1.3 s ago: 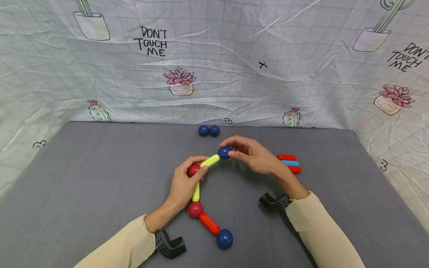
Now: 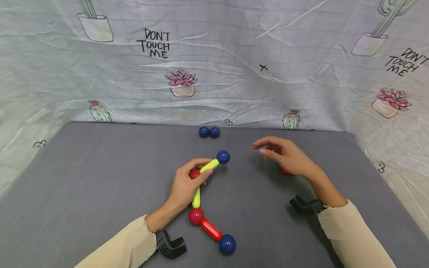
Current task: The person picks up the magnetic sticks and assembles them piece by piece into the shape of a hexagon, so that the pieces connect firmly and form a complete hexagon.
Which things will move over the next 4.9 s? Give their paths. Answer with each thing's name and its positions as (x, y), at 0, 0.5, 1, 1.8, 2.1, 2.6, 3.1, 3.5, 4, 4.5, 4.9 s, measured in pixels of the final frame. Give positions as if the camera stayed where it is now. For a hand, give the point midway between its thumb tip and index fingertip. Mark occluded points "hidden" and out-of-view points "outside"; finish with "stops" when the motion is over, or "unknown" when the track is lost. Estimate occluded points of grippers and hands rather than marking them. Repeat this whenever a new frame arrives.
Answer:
dark blue magnetic ball: (223, 157) (221, 157) (215, 155) (212, 155) (211, 156) (210, 156) (207, 153) (202, 149) (199, 149) (200, 150) (202, 151)
red magnetic stick: (287, 159) (287, 159) (287, 159) (286, 158) (286, 158) (275, 153) (259, 154) (242, 151) (226, 150) (219, 151) (217, 153)
left hand: (211, 167) (210, 167) (206, 162) (206, 160) (205, 160) (205, 159) (202, 157) (197, 153) (196, 152) (197, 153) (199, 155)
right hand: (257, 149) (282, 150) (285, 153) (285, 157) (284, 156) (275, 151) (258, 152) (241, 149) (224, 147) (217, 149) (215, 151)

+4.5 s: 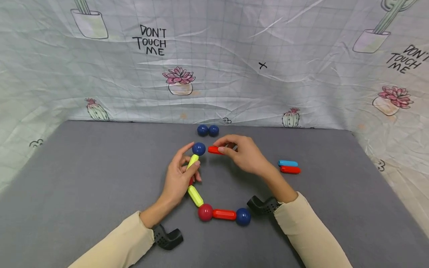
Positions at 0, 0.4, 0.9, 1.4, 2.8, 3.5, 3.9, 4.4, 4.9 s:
magnetic stick and ball chain: (196, 196) (196, 197) (197, 204) (198, 213) (202, 205) (203, 207) stops
dark blue magnetic ball: (198, 149) (200, 151) (199, 156) (194, 163) (178, 161) (181, 161) (185, 162) (192, 164) (193, 164)
red magnetic stick: (217, 150) (215, 152) (214, 154) (209, 160) (191, 151) (195, 152) (200, 153) (209, 158) (209, 159)
left hand: (196, 153) (197, 154) (199, 157) (201, 162) (186, 155) (191, 156) (195, 157) (203, 161) (203, 162)
right hand: (216, 148) (214, 150) (212, 151) (208, 156) (211, 133) (210, 134) (209, 134) (210, 134) (211, 138)

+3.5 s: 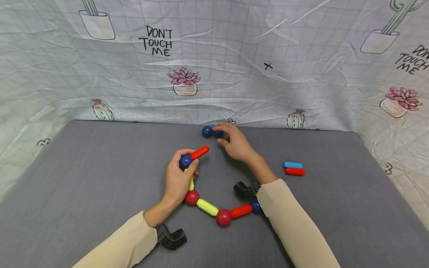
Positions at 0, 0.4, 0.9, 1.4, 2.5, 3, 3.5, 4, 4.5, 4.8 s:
magnetic stick and ball chain: (208, 208) (208, 208) (207, 210) (207, 210) (207, 211) (207, 211) (209, 215) (209, 217) (212, 215) (213, 214)
dark blue magnetic ball: (186, 162) (190, 162) (196, 164) (197, 165) (197, 165) (197, 165) (196, 169) (194, 170) stops
dark blue magnetic ball: (218, 134) (218, 134) (218, 134) (221, 138) (234, 153) (230, 156) (228, 156) (226, 157) (222, 156) (221, 154)
red magnetic stick: (200, 153) (204, 154) (213, 159) (213, 160) (213, 160) (214, 160) (212, 162) (210, 163) (208, 162) (206, 162)
left hand: (195, 157) (200, 157) (207, 162) (208, 163) (208, 163) (208, 163) (210, 165) (210, 166) (208, 164) (207, 163)
right hand: (214, 135) (213, 135) (214, 135) (215, 138) (230, 153) (227, 158) (225, 158) (225, 157) (248, 155) (270, 154)

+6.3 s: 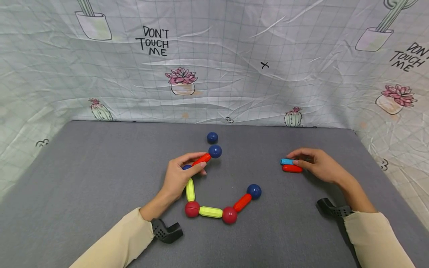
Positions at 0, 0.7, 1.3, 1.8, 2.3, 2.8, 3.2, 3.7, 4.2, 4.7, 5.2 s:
dark blue magnetic ball: (187, 169) (187, 169) (188, 169) (187, 169) (187, 169) (187, 169) (187, 169) (187, 169) (186, 168) (186, 169) (189, 179)
light blue magnetic stick: (290, 162) (282, 158) (268, 156) (255, 154) (245, 152) (237, 152) (233, 151) (230, 151) stops
right hand: (290, 160) (283, 156) (270, 155) (256, 154) (246, 151) (238, 151) (233, 150) (230, 150) stops

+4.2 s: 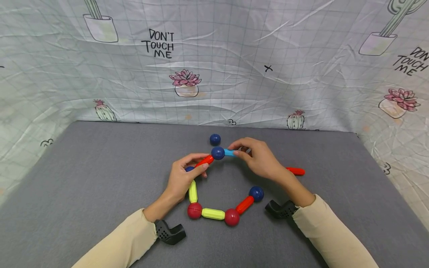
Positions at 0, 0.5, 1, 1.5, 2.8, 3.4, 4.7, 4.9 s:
magnetic stick and ball chain: (213, 214) (213, 214) (216, 218) (219, 222) (220, 225) stops
dark blue magnetic ball: (190, 170) (190, 170) (192, 181) (186, 191) (183, 197) stops
dark blue magnetic ball: (218, 153) (217, 153) (215, 155) (203, 159) (195, 162) stops
dark blue magnetic ball: (215, 140) (215, 140) (215, 140) (215, 140) (215, 140) (225, 148) (243, 149) (242, 152)
red magnetic stick: (204, 162) (204, 161) (205, 165) (195, 175) (189, 180) stops
light blue magnetic stick: (232, 153) (233, 153) (231, 154) (217, 155) (211, 158) (212, 159) stops
right hand: (230, 152) (233, 152) (231, 151) (218, 152) (213, 139) (219, 149) (236, 151) (234, 153)

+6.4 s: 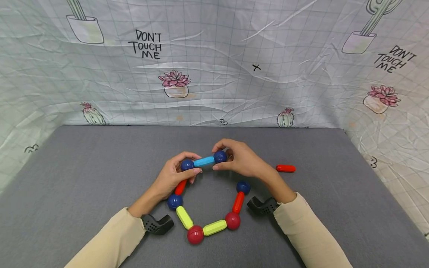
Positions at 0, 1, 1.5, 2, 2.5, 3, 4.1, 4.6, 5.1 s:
red magnetic stick: (286, 168) (286, 168) (286, 168) (286, 168) (286, 168) (287, 169) (270, 164) (257, 165) (243, 168)
right hand: (212, 161) (214, 167) (241, 160) (272, 162) (284, 167) (283, 170) (266, 164) (253, 166) (239, 169)

